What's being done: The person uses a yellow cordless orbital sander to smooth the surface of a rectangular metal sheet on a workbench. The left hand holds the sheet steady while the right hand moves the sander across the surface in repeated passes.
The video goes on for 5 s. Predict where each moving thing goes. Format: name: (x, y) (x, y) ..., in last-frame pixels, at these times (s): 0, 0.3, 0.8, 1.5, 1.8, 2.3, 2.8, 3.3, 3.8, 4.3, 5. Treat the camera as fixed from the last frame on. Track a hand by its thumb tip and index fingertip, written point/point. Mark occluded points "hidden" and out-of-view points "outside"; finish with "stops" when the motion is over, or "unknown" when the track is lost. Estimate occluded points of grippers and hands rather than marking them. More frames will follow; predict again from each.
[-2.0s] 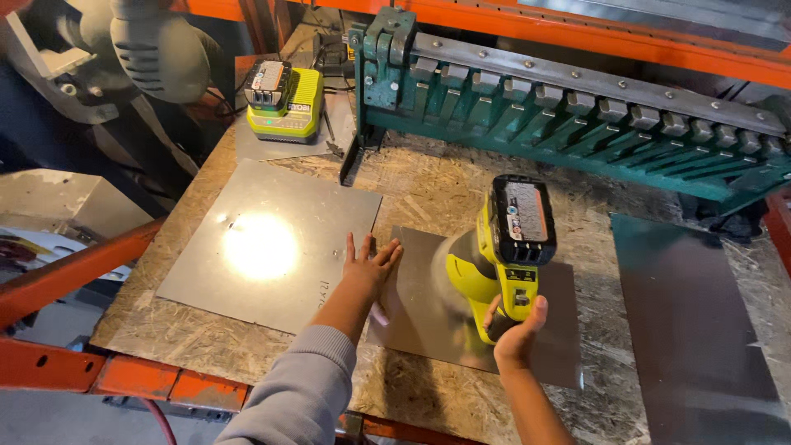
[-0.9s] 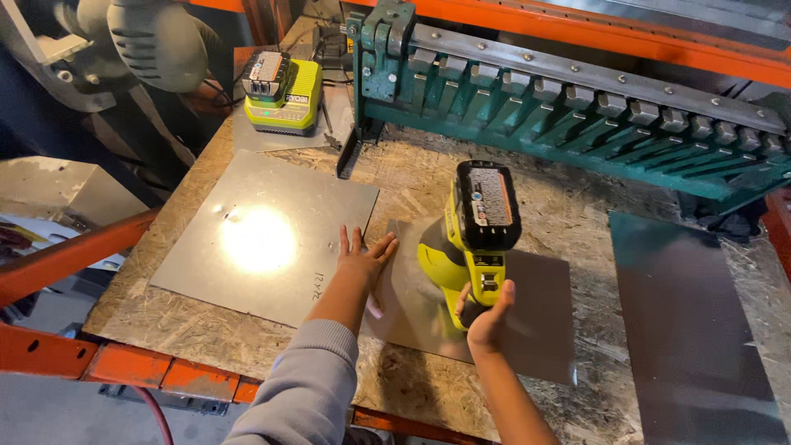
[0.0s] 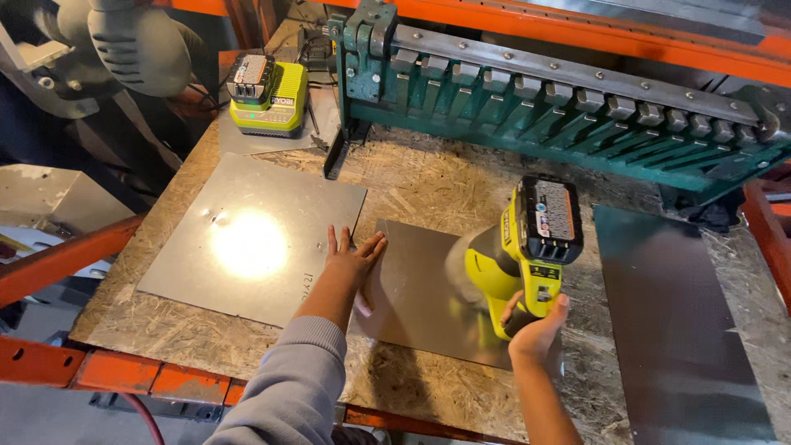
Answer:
yellow cordless orbital sander: (522, 256) (534, 259) (563, 265) (522, 252) (480, 246) (441, 248) (436, 263) (433, 278) (438, 283) (446, 289) (481, 298)
left hand: (361, 292)/(391, 238) (367, 320)/(385, 239) (367, 320)/(386, 240) (365, 323)/(384, 240) (361, 312)/(386, 241) (361, 309)/(378, 250) (364, 321)/(382, 244) (365, 320)/(385, 239) stops
right hand: (569, 299)/(514, 300) (576, 304)/(530, 303) (606, 311)/(558, 305) (561, 297)/(519, 295) (523, 288)/(476, 292) (491, 284)/(440, 302) (480, 308)/(434, 329) (480, 326)/(438, 339) (486, 335)/(443, 360) (497, 342)/(451, 362) (531, 357)/(479, 365)

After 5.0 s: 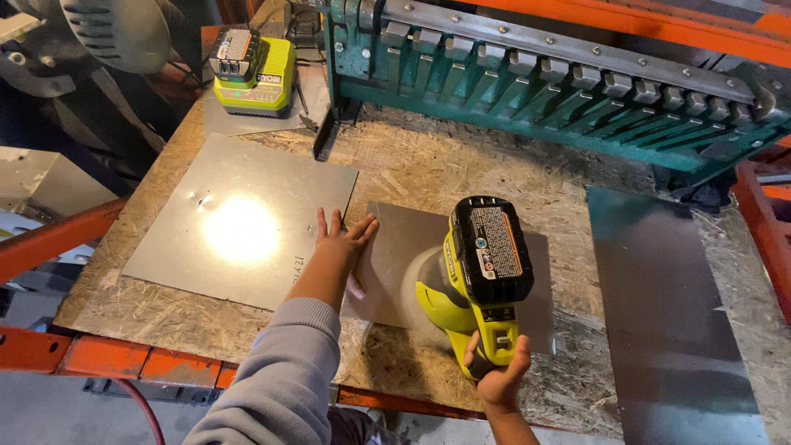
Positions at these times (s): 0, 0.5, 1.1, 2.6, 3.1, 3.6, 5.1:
yellow cordless orbital sander: (475, 282) (507, 289) (542, 295) (581, 259) (555, 255) (523, 249) (438, 208)
right hand: (524, 339)/(472, 347) (555, 352)/(499, 357) (586, 360)/(529, 360) (625, 314)/(577, 309) (597, 306)/(550, 304) (568, 296)/(521, 300) (484, 241)/(435, 264)

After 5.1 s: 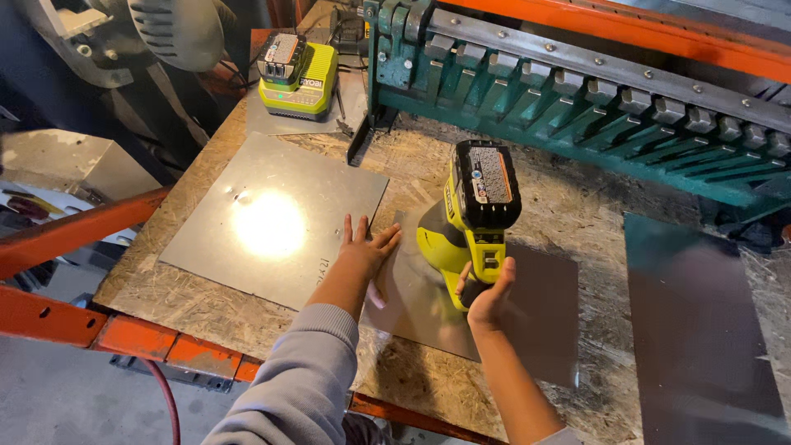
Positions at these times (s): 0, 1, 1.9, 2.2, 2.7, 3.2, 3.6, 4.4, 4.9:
yellow cordless orbital sander: (470, 222) (552, 250) (597, 281) (564, 272) (480, 255) (453, 261) (451, 272) (460, 296) (504, 311)
right hand: (514, 261)/(461, 279) (597, 299)/(540, 298) (640, 338)/(589, 325) (608, 328)/(555, 320) (518, 305)/(469, 313) (495, 315)/(447, 320) (500, 330)/(452, 334) (506, 358)/(456, 366) (552, 377)/(497, 370)

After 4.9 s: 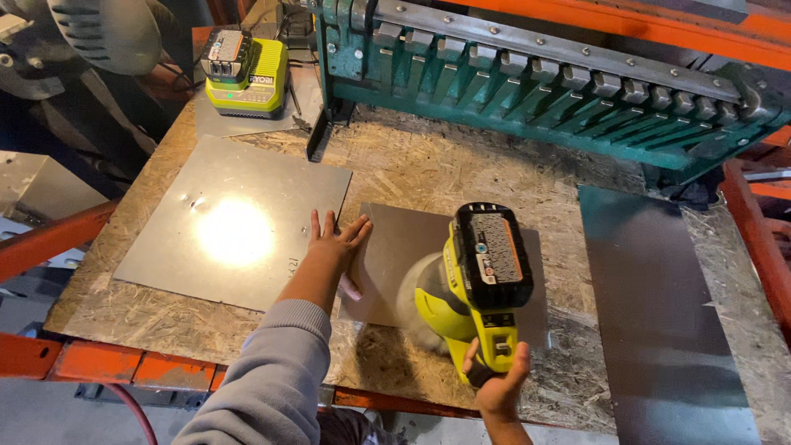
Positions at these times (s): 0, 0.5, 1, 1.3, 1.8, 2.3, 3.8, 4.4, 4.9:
yellow cordless orbital sander: (475, 289) (529, 299) (562, 305) (563, 283) (574, 256) (537, 242) (419, 205) (450, 208) (478, 217)
left hand: (356, 305)/(371, 224) (359, 305)/(371, 223) (357, 305)/(370, 226) (355, 305)/(371, 224) (352, 305)/(370, 224) (352, 305)/(370, 224) (343, 289)/(372, 224) (351, 303)/(367, 224) (351, 303)/(368, 224)
right hand: (524, 345)/(473, 347) (579, 359)/(520, 360) (608, 367)/(560, 352) (606, 341)/(557, 334) (617, 306)/(567, 305) (580, 289)/(531, 291) (468, 235)/(422, 261) (495, 242)/(445, 267) (522, 253)/(471, 271)

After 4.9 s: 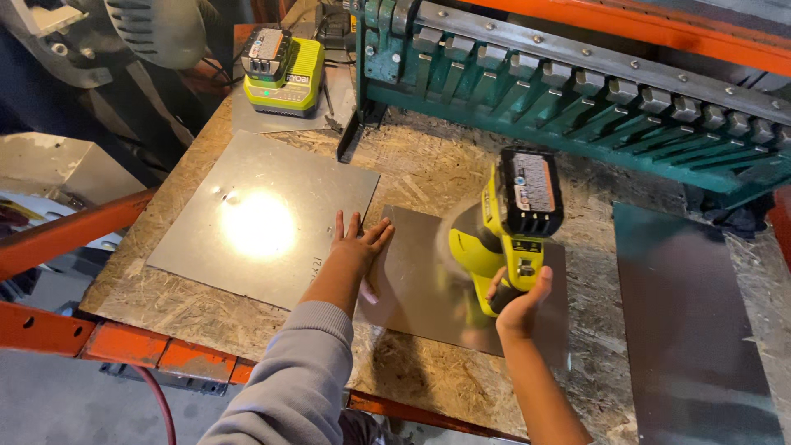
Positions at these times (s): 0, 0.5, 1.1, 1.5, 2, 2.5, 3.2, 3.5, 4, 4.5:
yellow cordless orbital sander: (507, 229) (546, 237) (605, 259) (593, 267) (550, 262) (488, 252) (447, 261) (455, 264) (454, 275) (465, 282)
right hand: (552, 269)/(496, 283) (591, 279)/(535, 280) (653, 313)/(587, 308) (634, 322)/(582, 315) (596, 319)/(544, 313) (530, 305)/(480, 311) (494, 315)/(449, 319) (496, 315)/(449, 333) (501, 327)/(454, 343) (511, 338)/(462, 352)

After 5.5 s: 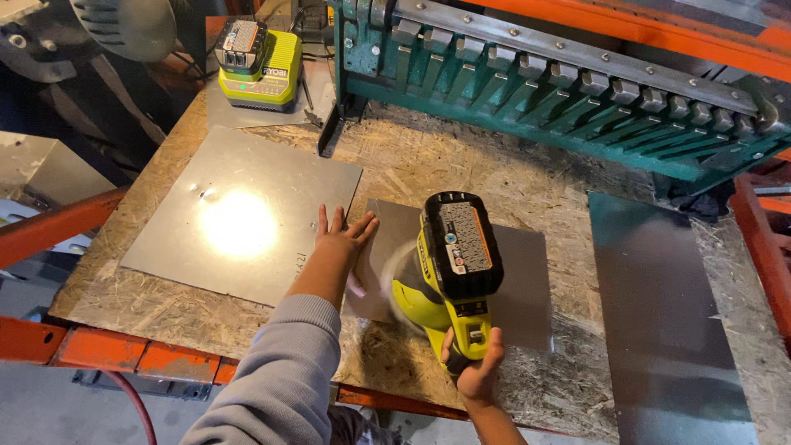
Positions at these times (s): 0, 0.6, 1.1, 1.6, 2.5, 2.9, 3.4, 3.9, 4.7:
yellow cordless orbital sander: (449, 277) (461, 279) (505, 283) (525, 291) (551, 294) (556, 292) (547, 278) (556, 257) (537, 237)
right hand: (494, 330)/(448, 345) (507, 333)/(459, 344) (551, 339)/(494, 347) (573, 352)/(514, 352) (595, 356)/(540, 350) (601, 354)/(547, 346) (588, 335)/(538, 332) (600, 311)/(550, 305) (578, 282)/(530, 282)

